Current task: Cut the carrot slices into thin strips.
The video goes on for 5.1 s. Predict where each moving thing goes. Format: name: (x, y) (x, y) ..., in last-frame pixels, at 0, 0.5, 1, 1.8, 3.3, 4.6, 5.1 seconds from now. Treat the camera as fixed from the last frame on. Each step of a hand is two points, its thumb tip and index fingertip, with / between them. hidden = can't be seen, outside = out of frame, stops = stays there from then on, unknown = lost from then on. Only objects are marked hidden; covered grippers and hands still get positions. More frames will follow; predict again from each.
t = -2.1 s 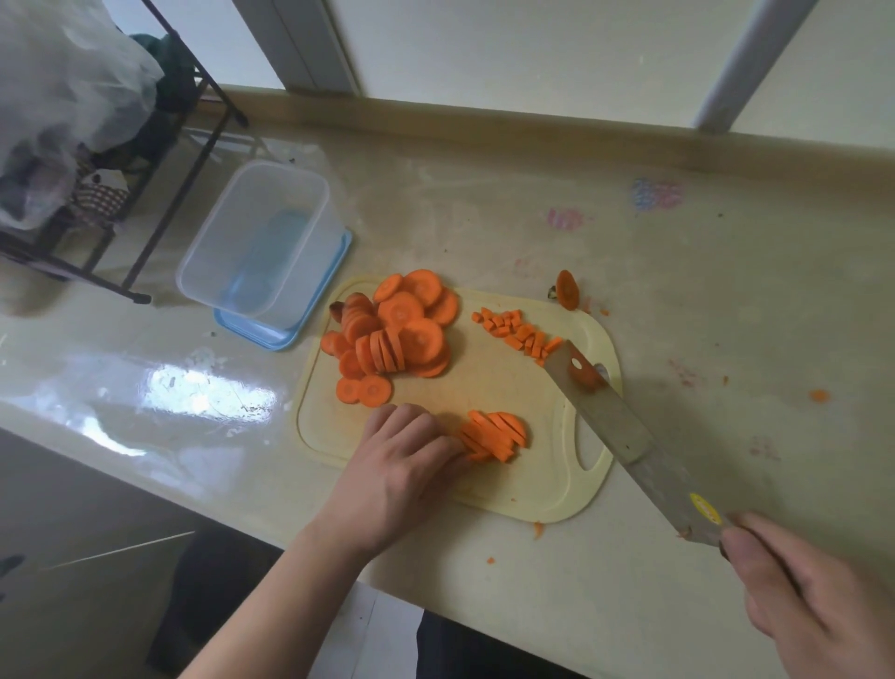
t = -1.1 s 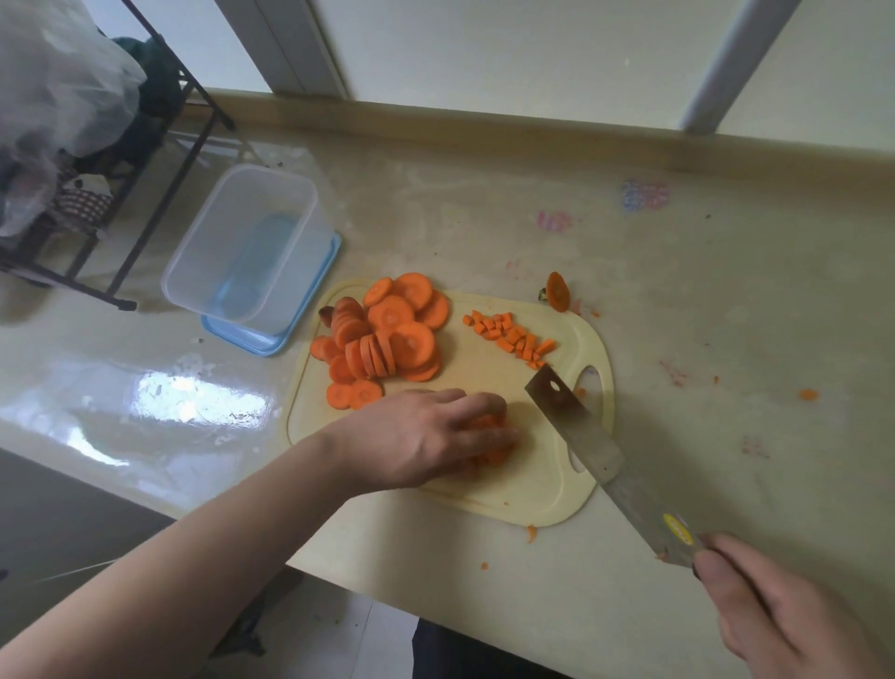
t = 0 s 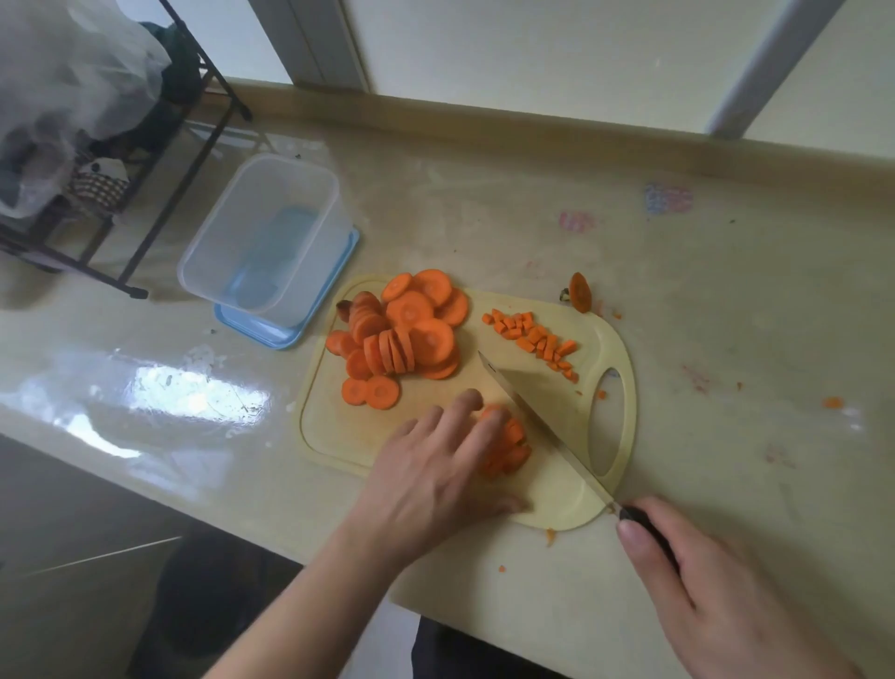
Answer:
cleaver with black handle: (571, 455) (567, 441) (580, 459) (568, 435) (551, 455) (552, 447) (563, 499)
bunch of carrot strips: (505, 442) (519, 440) (514, 427) (513, 426) (510, 421) (504, 439) (516, 427)
left hand: (527, 497)/(496, 409) (542, 456)/(524, 412) (524, 456)/(529, 444) (525, 461)/(524, 447) (523, 455)/(523, 450) (510, 471)/(506, 459) (493, 479)/(499, 460)
right hand: (649, 538)/(622, 523) (635, 516)/(625, 515) (716, 548)/(649, 511) (644, 489)/(642, 509) (667, 536)/(626, 517) (631, 500)/(640, 530) (701, 600)/(660, 569)

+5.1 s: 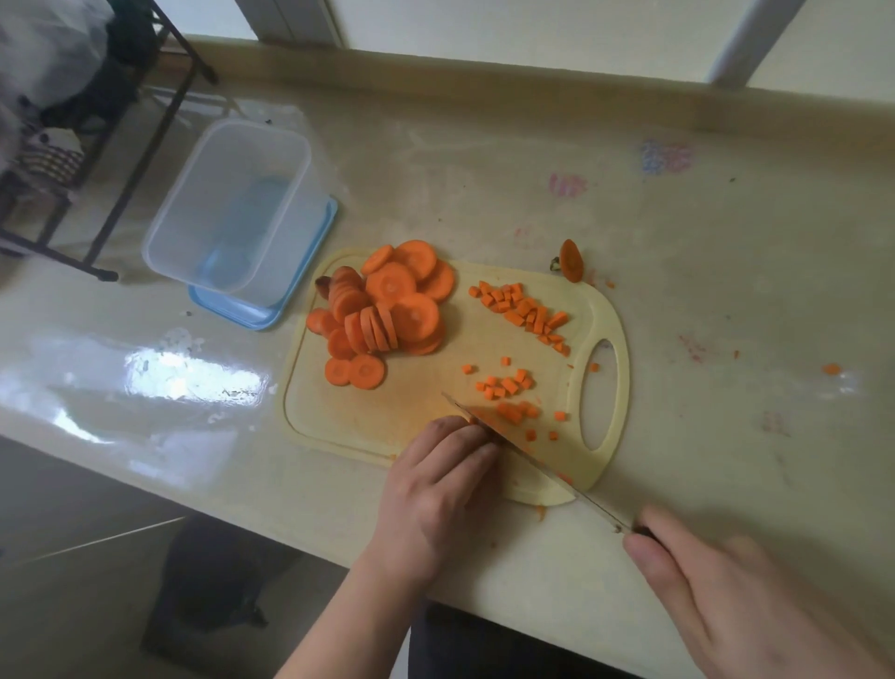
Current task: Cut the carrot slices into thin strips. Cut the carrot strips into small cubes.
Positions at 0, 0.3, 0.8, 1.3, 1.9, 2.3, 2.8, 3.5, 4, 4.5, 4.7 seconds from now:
cleaver with black handle: (552, 476) (526, 441) (538, 485) (558, 372) (568, 374) (571, 354) (568, 353) (556, 372) (561, 400) (551, 426) (553, 429)
bunch of carrot strips: (506, 403) (506, 403) (503, 408) (507, 346) (515, 335) hidden hidden hidden hidden hidden hidden
small stack of carrot slices: (414, 259) (414, 259) (414, 259) (414, 259) (414, 259) (414, 259) (414, 259) (414, 259) (412, 256) (388, 212) (333, 311)
left hand: (484, 456)/(490, 437) (491, 448)/(492, 434) (387, 468)/(407, 447) (401, 451)/(423, 439) (401, 390)/(424, 377) (493, 348)/(478, 355) (520, 340)/(516, 327) (558, 294)/(518, 300) (423, 255)/(427, 228) (395, 198)/(395, 177) (333, 297)/(315, 271)
right hand: (693, 578)/(652, 543) (612, 521)/(602, 521) (666, 548)/(656, 531) (659, 378)/(658, 398) (673, 372)/(671, 355) (656, 353)/(658, 328) (643, 347)/(655, 324) (637, 361)/(661, 331) (662, 417)/(665, 386) (647, 445)/(655, 439) (670, 455)/(641, 447)

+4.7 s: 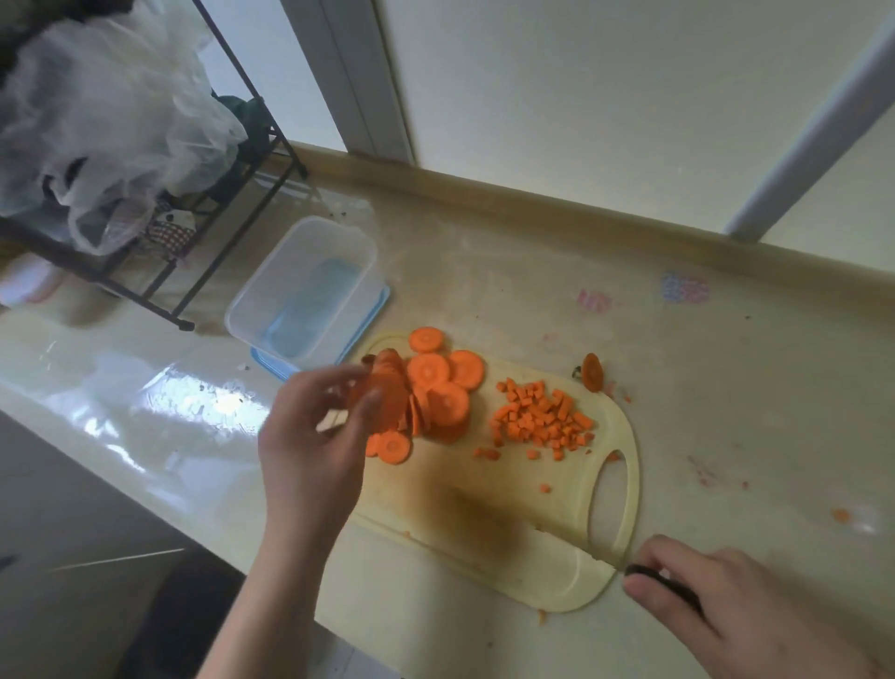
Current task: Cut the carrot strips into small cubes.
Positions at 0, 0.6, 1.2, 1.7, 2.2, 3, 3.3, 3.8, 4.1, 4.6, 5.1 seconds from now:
cleaver with black handle: (559, 539) (570, 512) (556, 567) (555, 554) (544, 547) (520, 538) (531, 562) (513, 541) (535, 569) (506, 547) (527, 582)
small stack of carrot slices: (379, 400) (459, 496) (476, 502) (475, 498) (477, 502) (476, 506) (479, 498) stops
left hand: (381, 388)/(372, 371) (473, 513)/(458, 477) (475, 536)/(487, 511) (480, 524)/(484, 506) (476, 530)/(477, 513) (476, 530)/(476, 518) (474, 534)/(474, 520) (473, 530)/(477, 521) (471, 538)/(470, 521) (473, 534)/(473, 524) (459, 547)/(464, 525)
right hand: (664, 589)/(641, 571) (674, 591)/(654, 570) (657, 671)/(645, 632) (620, 592)/(642, 639) (626, 616)/(616, 611) (600, 598)/(580, 589) (606, 625)/(615, 640) (592, 602)/(577, 608) (611, 636)/(630, 647) (583, 626)/(577, 625) outside/(621, 645)

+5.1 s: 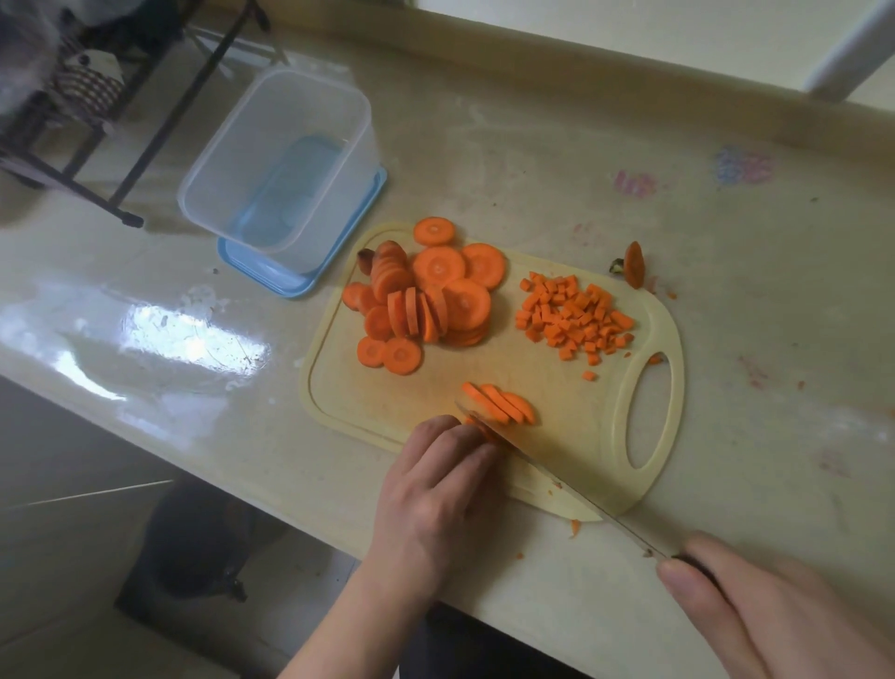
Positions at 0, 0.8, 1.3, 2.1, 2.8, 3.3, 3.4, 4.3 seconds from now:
cleaver with black handle: (576, 491) (563, 493) (544, 473) (591, 547) (616, 560) (609, 527) (608, 521) (596, 458)
small stack of carrot slices: (494, 412) (494, 411) (494, 411) (497, 414) (496, 414) (506, 418) (509, 419) (527, 426)
left hand: (480, 461)/(487, 438) (486, 456)/(481, 445) (485, 458)/(489, 442) (482, 476)/(488, 467) (447, 390)/(461, 396) unknown
right hand: (746, 617)/(680, 552) (703, 597)/(659, 558) (650, 562)/(615, 543) (696, 592)/(734, 599) (721, 596)/(755, 587) unknown

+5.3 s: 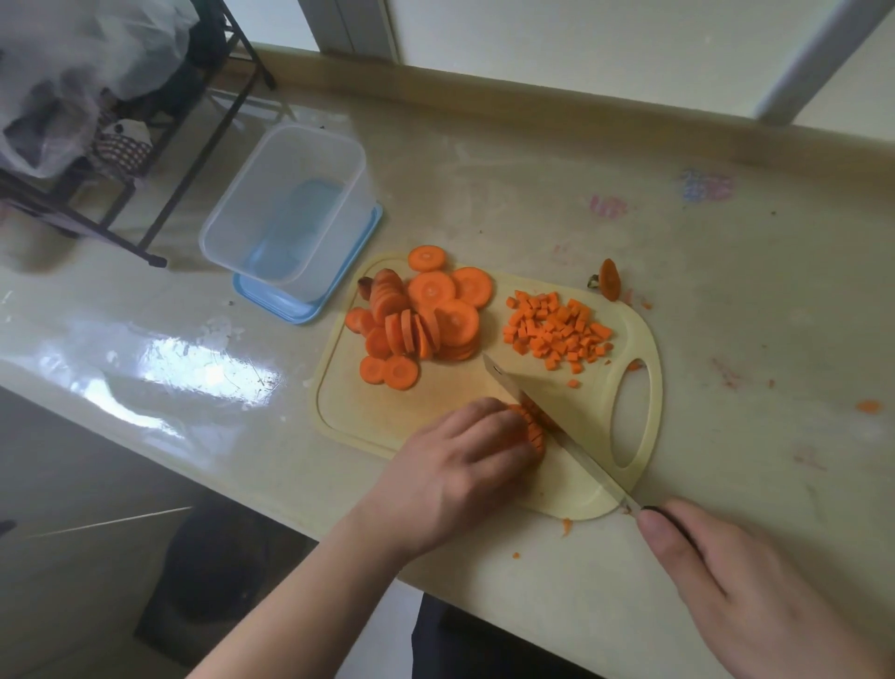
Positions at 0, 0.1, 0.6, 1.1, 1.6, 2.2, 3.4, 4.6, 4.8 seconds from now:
cleaver with black handle: (573, 448) (574, 446) (557, 409) (585, 437) (592, 449) (596, 411) (581, 435) (586, 485) (590, 494)
small stack of carrot slices: (523, 431) (524, 430) (525, 414) (522, 413) (519, 409) (517, 416) (518, 420) (532, 406) (529, 420)
left hand: (520, 466)/(521, 433) (518, 453)/(527, 432) (521, 442)/(528, 415) (514, 444)/(525, 424) (513, 445)/(527, 427) (517, 441)/(524, 422) (516, 447)/(514, 431) (510, 446)/(507, 437) (510, 441)/(508, 437)
right hand: (678, 533)/(664, 543) (681, 536)/(662, 541) (636, 462)/(666, 496) (689, 512)/(694, 526) (681, 501)/(695, 539) (689, 459)/(690, 502) (675, 487)/(666, 513) (676, 541)/(687, 580) (719, 582)/(692, 576)

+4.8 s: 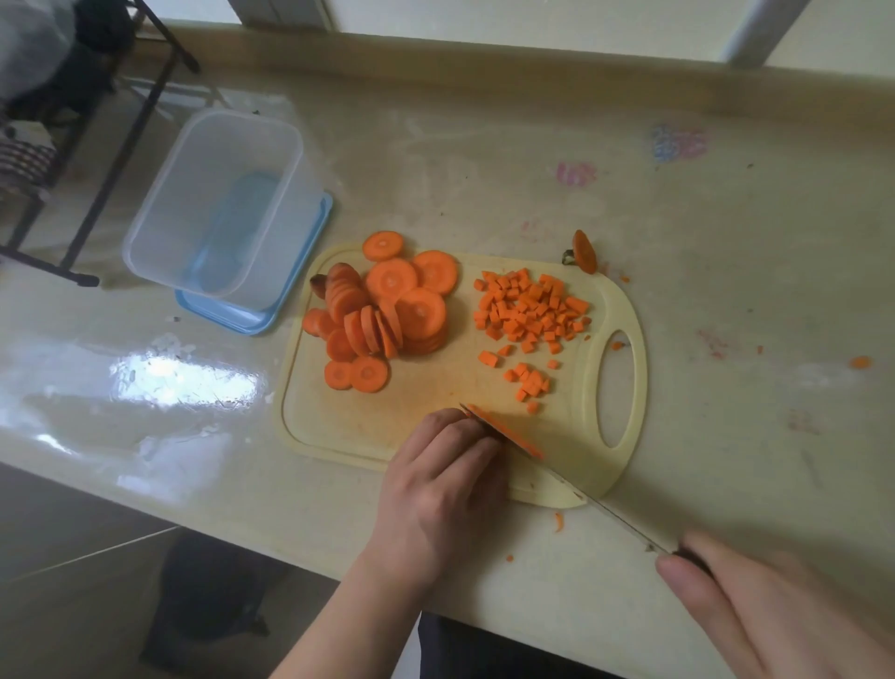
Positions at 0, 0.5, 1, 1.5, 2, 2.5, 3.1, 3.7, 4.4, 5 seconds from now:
cleaver with black handle: (580, 493) (563, 443) (582, 501) (562, 435) (564, 445) (576, 395) (599, 383) (577, 379) (584, 432) (602, 454)
small stack of carrot slices: (512, 413) (506, 404) (511, 412) (524, 381) (518, 381) (517, 345) hidden hidden hidden hidden
round carrot slice: (435, 272) (435, 272) (435, 272) (435, 272) (435, 272) (435, 272) (435, 272) (435, 272) (440, 277) (401, 247)
left hand: (493, 440)/(490, 434) (486, 457)/(484, 443) (488, 457)/(486, 443) (447, 443)/(456, 443) (320, 408)/(336, 426) (398, 331)/(397, 345) (548, 321)/(508, 325) (548, 333)/(516, 321) (428, 261)/(448, 240) (379, 247)/(387, 196)
right hand: (725, 589)/(693, 568) (661, 498)/(673, 524) (658, 558)/(690, 581) (669, 494)/(660, 510) (690, 477)/(677, 501) (747, 494)/(710, 439) (690, 416)/(734, 426) (667, 418)/(717, 417) (686, 478)/(718, 480) (788, 571)/(726, 510)

